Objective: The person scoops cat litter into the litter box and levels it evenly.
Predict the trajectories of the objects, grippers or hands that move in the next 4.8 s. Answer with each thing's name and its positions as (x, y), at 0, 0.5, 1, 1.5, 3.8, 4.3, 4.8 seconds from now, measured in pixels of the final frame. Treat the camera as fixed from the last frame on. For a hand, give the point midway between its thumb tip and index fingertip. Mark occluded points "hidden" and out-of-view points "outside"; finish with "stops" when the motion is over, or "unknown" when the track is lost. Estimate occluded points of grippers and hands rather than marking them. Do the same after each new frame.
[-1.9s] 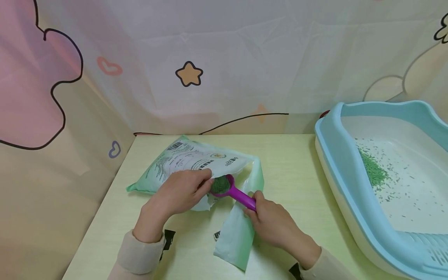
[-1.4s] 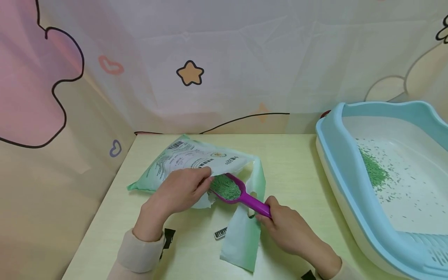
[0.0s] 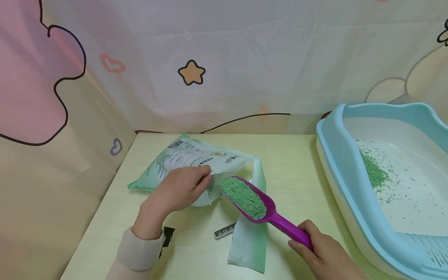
purple plastic scoop: (264, 211) (275, 211) (293, 196) (317, 182) hidden hidden (443, 139)
right hand: (289, 233) (300, 234) (316, 225) (336, 211) unknown

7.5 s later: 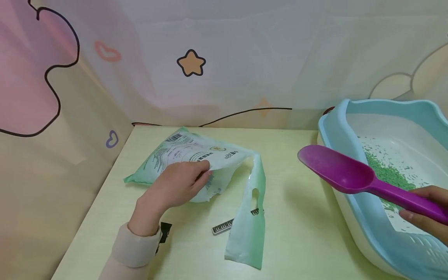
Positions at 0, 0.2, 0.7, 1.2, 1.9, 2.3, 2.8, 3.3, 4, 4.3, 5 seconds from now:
purple plastic scoop: (361, 180) (354, 181) (325, 186) (283, 189) (241, 180) (234, 174) (231, 173) (221, 174) (219, 170) stops
right hand: (392, 196) (382, 201) (353, 195) (307, 197) (260, 188) (249, 180) (244, 181) (238, 183) (232, 179) (228, 179) (223, 176)

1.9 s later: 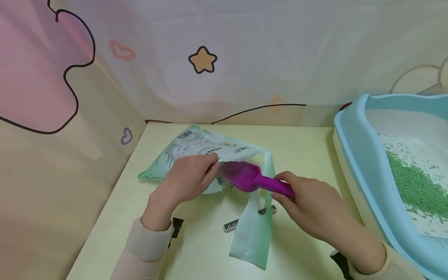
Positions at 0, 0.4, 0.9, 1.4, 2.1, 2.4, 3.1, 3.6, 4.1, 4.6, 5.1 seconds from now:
purple plastic scoop: (253, 178) (246, 172) (243, 171) (233, 172) (230, 168) (228, 169) stops
right hand: (272, 187) (261, 179) (256, 179) (249, 181) (244, 177) (240, 177) (234, 174) (235, 174) (230, 171) (229, 169) (232, 173)

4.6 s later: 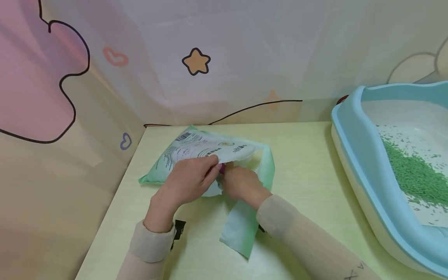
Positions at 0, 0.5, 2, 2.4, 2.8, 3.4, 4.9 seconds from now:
purple plastic scoop: (222, 169) (224, 169) (241, 178) (249, 182) (254, 185) (268, 192) (340, 173)
right hand: (227, 169) (231, 172) (260, 194) (270, 200) (276, 201) (293, 210) (367, 195)

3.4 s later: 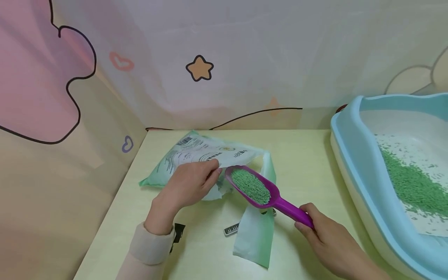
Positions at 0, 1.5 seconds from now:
purple plastic scoop: (268, 197) (339, 179)
right hand: (292, 215) (365, 201)

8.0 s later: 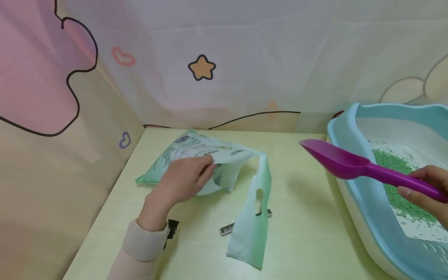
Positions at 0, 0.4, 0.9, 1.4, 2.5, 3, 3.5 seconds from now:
purple plastic scoop: hidden (331, 178) (311, 184) (287, 187) (241, 179) (232, 179) (227, 175)

